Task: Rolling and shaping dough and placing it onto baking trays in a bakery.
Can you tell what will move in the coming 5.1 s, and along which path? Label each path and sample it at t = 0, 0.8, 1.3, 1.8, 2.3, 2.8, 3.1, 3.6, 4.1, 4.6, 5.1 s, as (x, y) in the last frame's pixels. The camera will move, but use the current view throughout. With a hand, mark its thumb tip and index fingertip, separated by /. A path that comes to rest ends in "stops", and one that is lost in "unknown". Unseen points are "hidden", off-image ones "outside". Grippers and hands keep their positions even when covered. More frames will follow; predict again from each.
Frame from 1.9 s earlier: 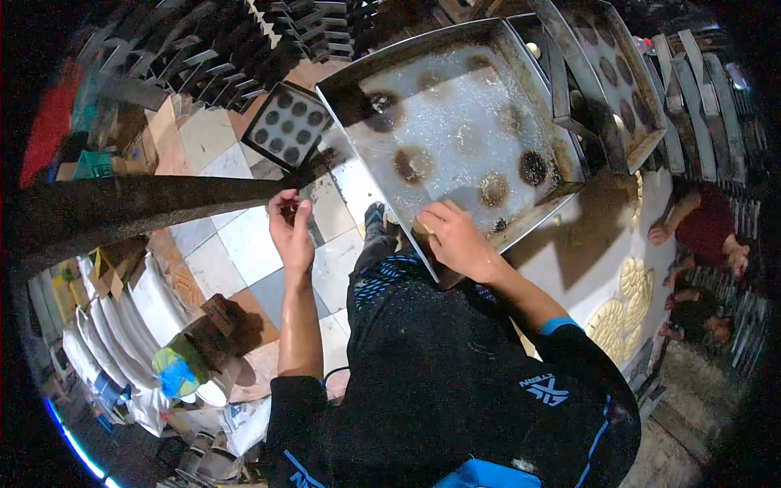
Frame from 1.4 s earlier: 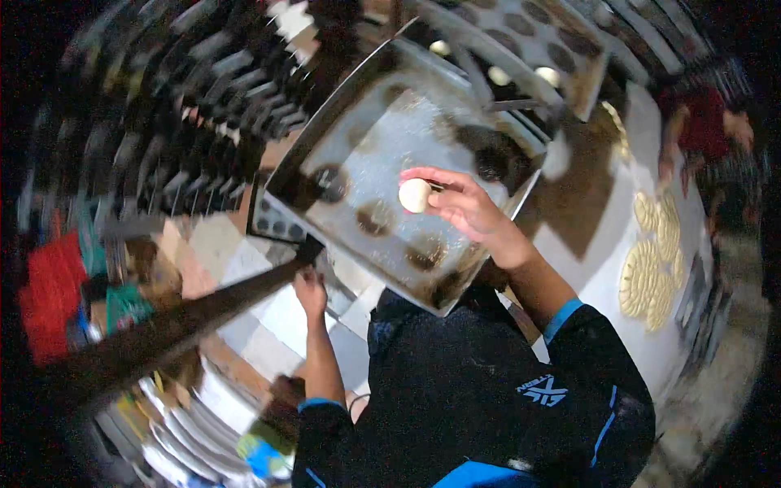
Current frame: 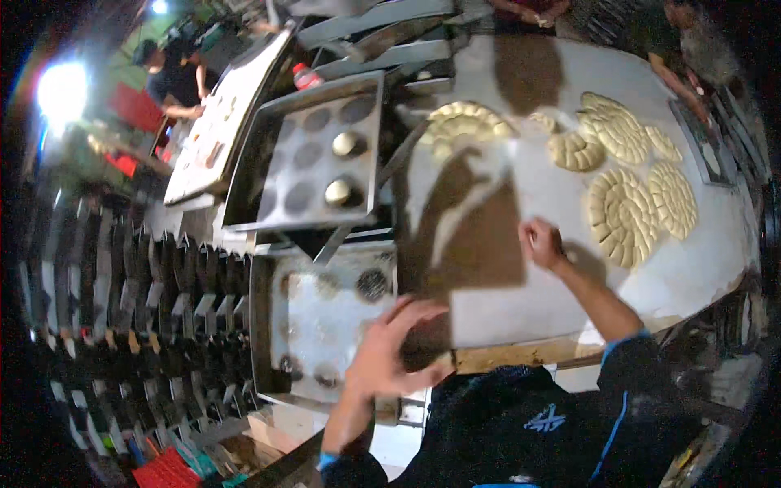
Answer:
round dough ball: hidden (397, 179) (505, 265) (562, 275) hidden hidden hidden hidden (528, 300) (495, 316) (502, 306)
round dough ball: (442, 150) (400, 196) (489, 285) hidden hidden hidden hidden hidden (425, 319) stops
left hand: (447, 365)/(439, 308) (406, 198)/(387, 189) (489, 277)/(487, 268) (451, 316)/(446, 319) (496, 323)/(489, 312) (482, 333)/(482, 318) (449, 293)/(452, 280) (468, 299)/(460, 282) (421, 317)/(410, 302) (467, 359)/(447, 352) (460, 379)/(443, 373)
right hand: (524, 229)/(524, 227) (547, 249)/(550, 249) (502, 268)/(495, 263) (568, 258)/(562, 267) (524, 322)/(527, 315) (534, 305)/(532, 297) (509, 258)/(511, 255) (512, 256)/(513, 253) (521, 305)/(517, 289) (493, 312)/(492, 300) (500, 301)/(501, 299)

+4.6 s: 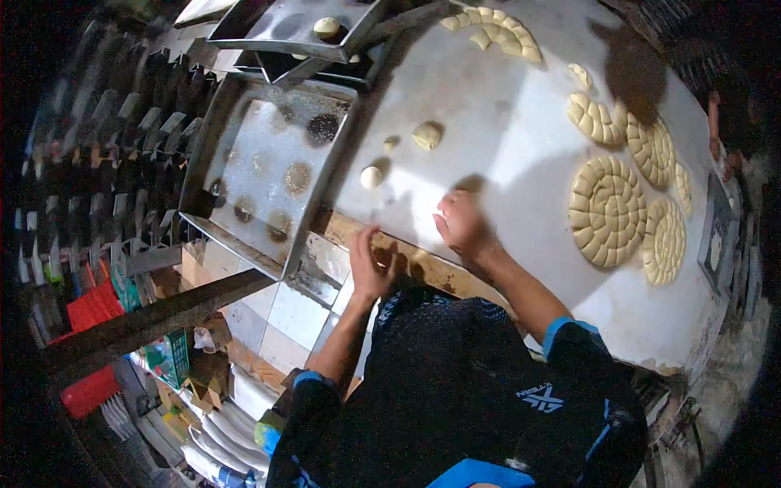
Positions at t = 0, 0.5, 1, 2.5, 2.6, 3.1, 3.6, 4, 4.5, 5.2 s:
round dough ball: (442, 216) (454, 211) (466, 206) (255, 188) (251, 170) (263, 146) (241, 121) (263, 14) (258, 20) (258, 20)
round dough ball: (371, 177) (371, 177) (371, 177) (371, 177) (371, 177) (371, 177) (371, 177) (371, 177) (371, 177) (447, 204)
left hand: (393, 245)/(376, 225) (376, 261)/(363, 245) (390, 254)/(383, 241) (259, 200)/(252, 184) (231, 223)/(222, 211) (232, 262)/(229, 261) (233, 226)/(227, 226) stops
right hand: (442, 212)/(448, 198) (455, 207)/(457, 205) (460, 201)/(460, 197) (268, 190)/(256, 170) (262, 172)/(254, 154) (270, 146)/(260, 138) (246, 119)/(246, 108) (266, 20)/(268, 7) (270, 13)/outside (455, 201)/(461, 196)

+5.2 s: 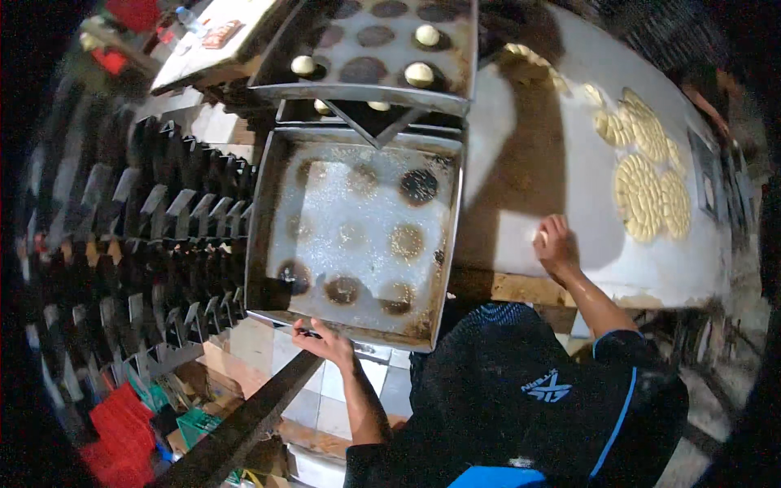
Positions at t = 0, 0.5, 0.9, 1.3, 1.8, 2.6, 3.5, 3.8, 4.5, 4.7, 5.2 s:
round dough ball: (541, 237) (543, 239) (545, 241) (530, 231) (492, 240) (408, 247) (375, 211) (396, 45) hidden hidden hidden
left hand: (313, 315)/(302, 318) (341, 314)/(319, 323) (480, 274)/(471, 269) (519, 251)/(507, 225) (499, 234)/(489, 221) (342, 358)/(335, 360) (359, 344)/(351, 344) (382, 394)/(377, 397) (471, 419)/(474, 415) (477, 418)/(477, 419) (455, 445)/(456, 440)
right hand: (540, 232)/(544, 227) (519, 210)/(522, 206) (540, 237)/(541, 239) (542, 253)/(549, 219) (499, 251)/(491, 222) (416, 251)/(398, 241) (385, 230)/(361, 202) (383, 58)/(382, 37) (306, 99)/(283, 74) (321, 393)/(314, 381) (393, 371)/(393, 367)

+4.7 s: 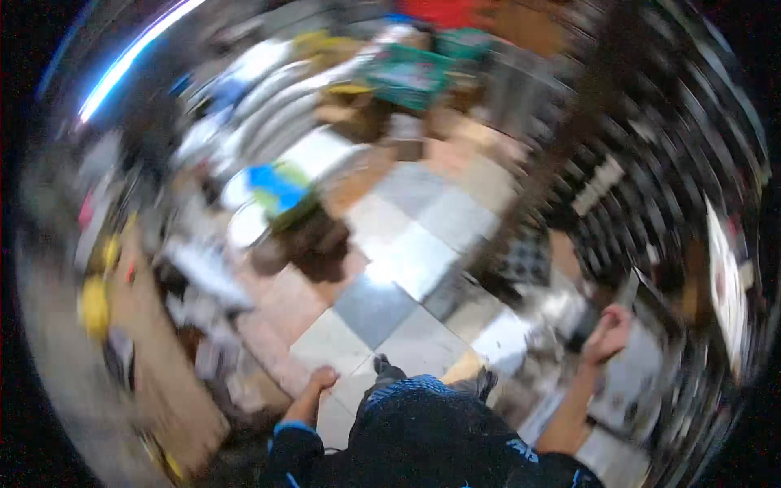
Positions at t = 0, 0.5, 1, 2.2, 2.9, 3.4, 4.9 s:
pink plastic scoop: hidden (77, 220) (77, 220) (77, 220) (79, 222) (81, 230) (125, 182)
left hand: (339, 373)/(333, 371) (321, 339)/(322, 340) (224, 341)/(226, 345) (176, 241)/(178, 247) (174, 218)/(175, 221) (187, 194)/(189, 196) (179, 181)/(181, 186)
right hand: (605, 313)/(606, 308) (442, 320)/(445, 322) (255, 211)/(258, 205) (171, 152)/(176, 152) (78, 199)/(78, 201) (76, 215)/(82, 214) (122, 171)/(125, 173)

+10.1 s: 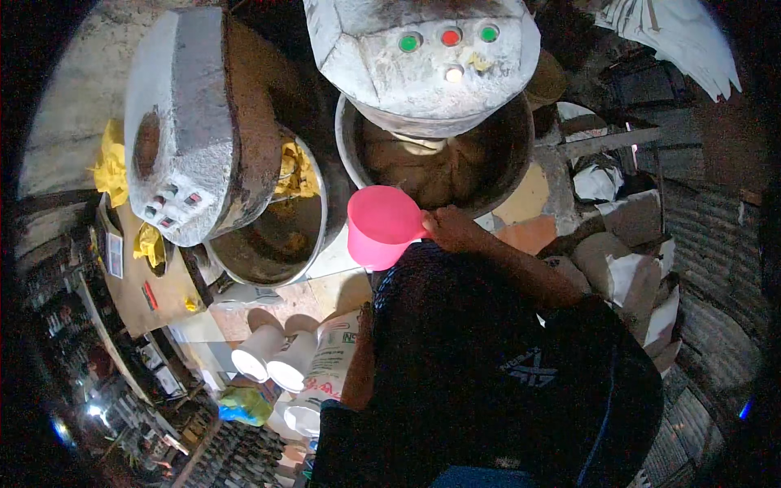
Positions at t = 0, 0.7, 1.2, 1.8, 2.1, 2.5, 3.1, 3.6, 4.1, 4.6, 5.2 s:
pink plastic scoop: (384, 226) (390, 212) (335, 192) (142, 144) (150, 76) (161, 76) (161, 76) hidden hidden hidden hidden
left hand: (379, 301)/(372, 294) (382, 312)/(376, 305) (381, 306)/(381, 300) (398, 323)/(396, 320) (393, 331)/(395, 337) (344, 314)/(348, 314) (278, 328)/(284, 327) (271, 353)/(279, 349) (248, 343)/(253, 338) (225, 347)/(230, 348) (208, 360)/(211, 360)
right hand: (430, 220)/(430, 211) (419, 218)/(424, 216) (372, 177)/(394, 174) (160, 89)/(186, 93) (163, 35)/(175, 43) (172, 28)/(187, 12) (101, 240)/(98, 236) (213, 344)/(213, 339) (176, 334)/(174, 331) (146, 327)/(145, 326) (140, 346)/(139, 344)

